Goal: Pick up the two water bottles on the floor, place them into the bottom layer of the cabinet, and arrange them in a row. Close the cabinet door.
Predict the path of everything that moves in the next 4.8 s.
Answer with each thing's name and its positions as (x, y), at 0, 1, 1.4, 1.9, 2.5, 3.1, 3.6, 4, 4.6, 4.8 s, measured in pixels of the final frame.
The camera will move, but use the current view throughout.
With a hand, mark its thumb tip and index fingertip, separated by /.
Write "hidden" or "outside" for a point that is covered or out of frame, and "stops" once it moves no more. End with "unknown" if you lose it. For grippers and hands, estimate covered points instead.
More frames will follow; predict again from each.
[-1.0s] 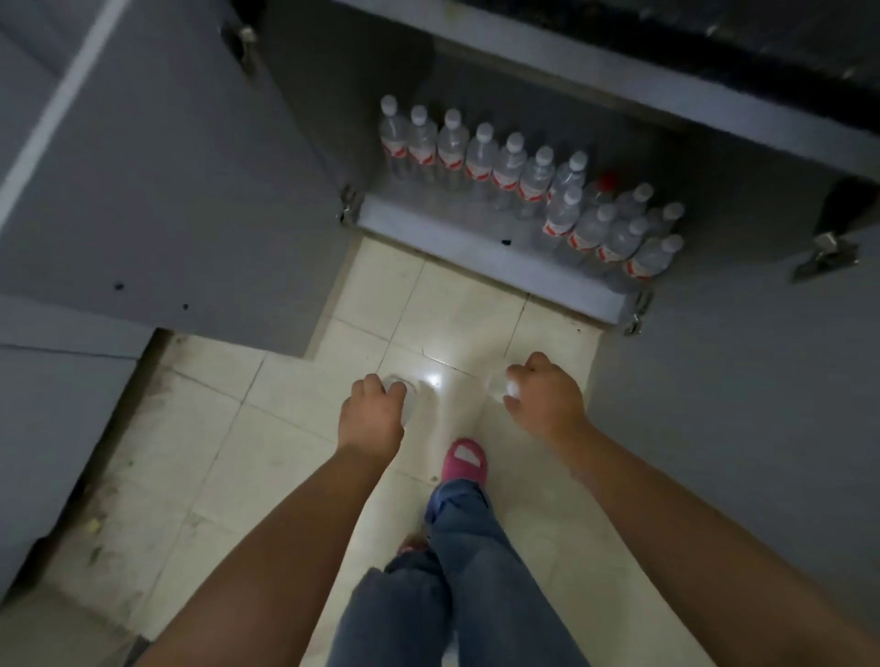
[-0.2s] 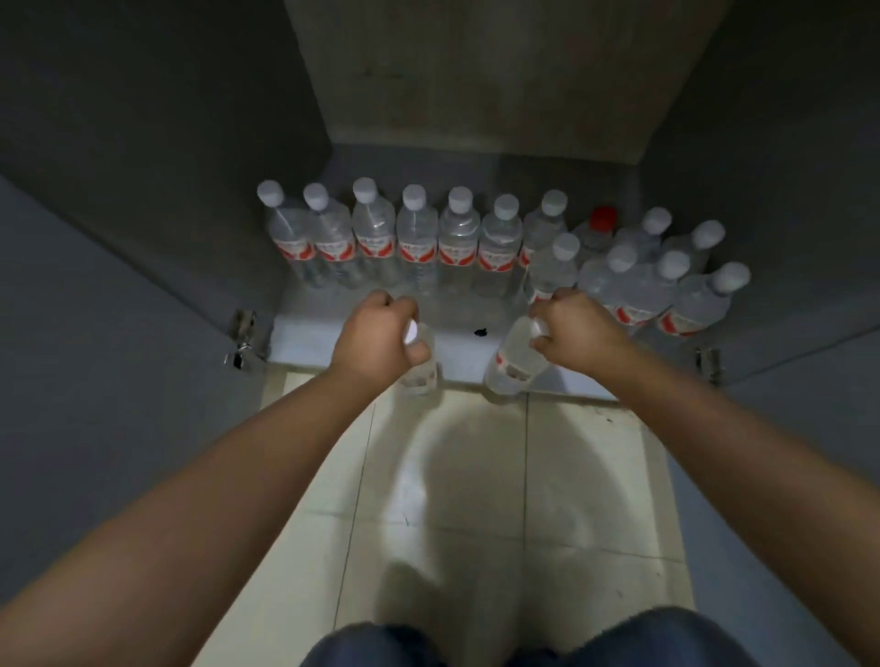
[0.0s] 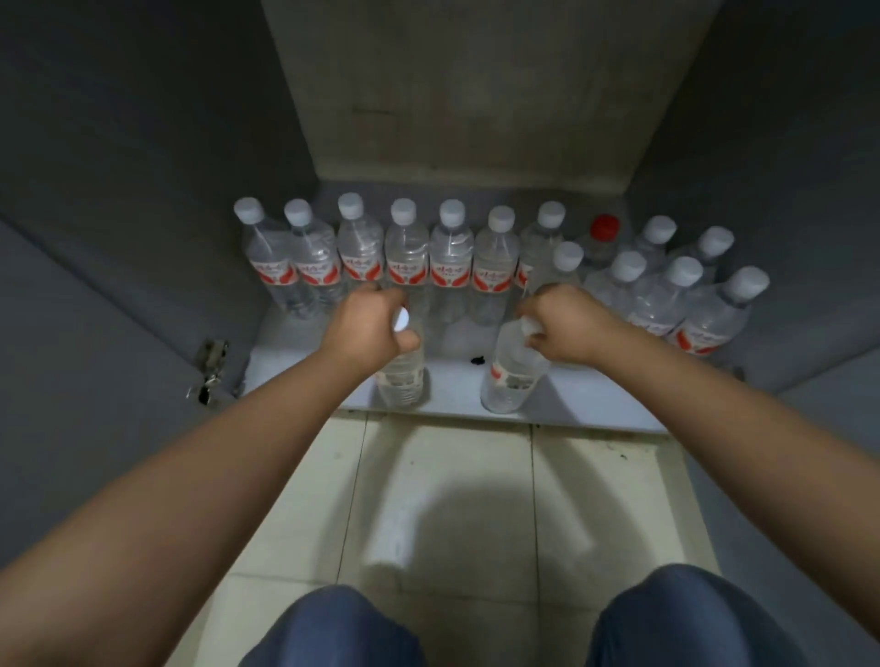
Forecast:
clear water bottle with white cap: (400, 366) (399, 349) (404, 353) (410, 357) (403, 352) (447, 303) (451, 281) stops
clear water bottle with white cap: (516, 367) (501, 360) (488, 361) (485, 328) (494, 302) (496, 303) (502, 289) stops
gray cabinet door: (832, 426) (832, 426) (832, 426) (832, 426) (832, 426) (832, 426) (832, 426) (832, 426) outside outside
left hand: (410, 334)/(400, 310) (394, 309)/(388, 291) (385, 308)/(417, 255) (411, 322)/(419, 292) (399, 309)/(403, 295) (454, 256)/(455, 243) (413, 309)/(425, 278) (690, 294)/(653, 255) unknown
right hand: (530, 334)/(523, 322) (491, 301)/(522, 292) (507, 328)/(504, 308) (487, 290)/(489, 265) (506, 263)/(507, 238) (498, 254)/(501, 238) (538, 297)/(534, 261) outside unknown

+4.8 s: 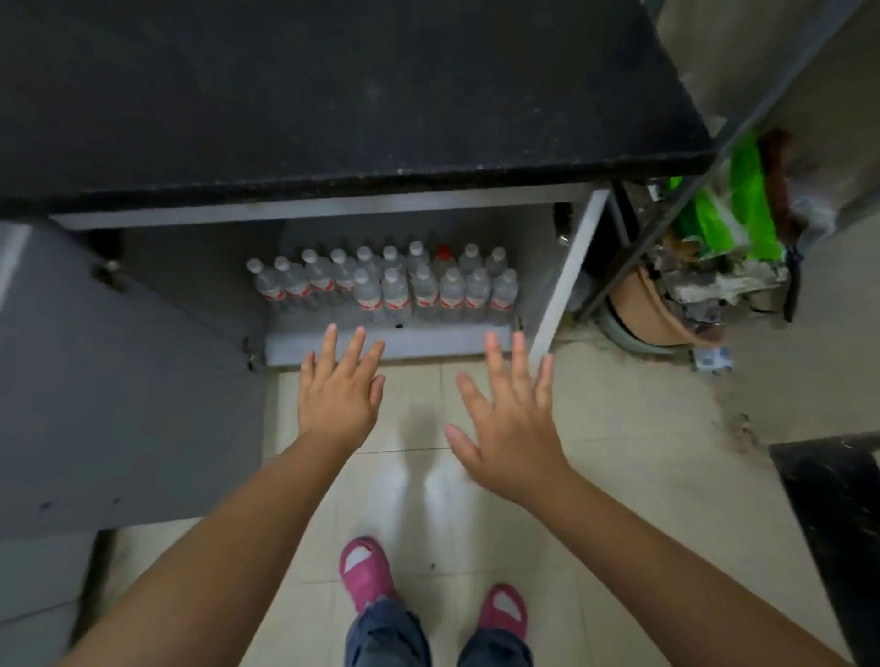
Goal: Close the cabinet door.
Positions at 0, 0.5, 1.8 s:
gray cabinet door: (117, 399) (64, 391) (184, 241)
gray cabinet door: (564, 282) (458, 300) (412, 229)
left hand: (381, 367)/(376, 329) (43, 376)/outside (276, 163)/(254, 116)
right hand: (445, 434)/(464, 403) (300, 304)/(341, 280) (340, 160)/(365, 115)

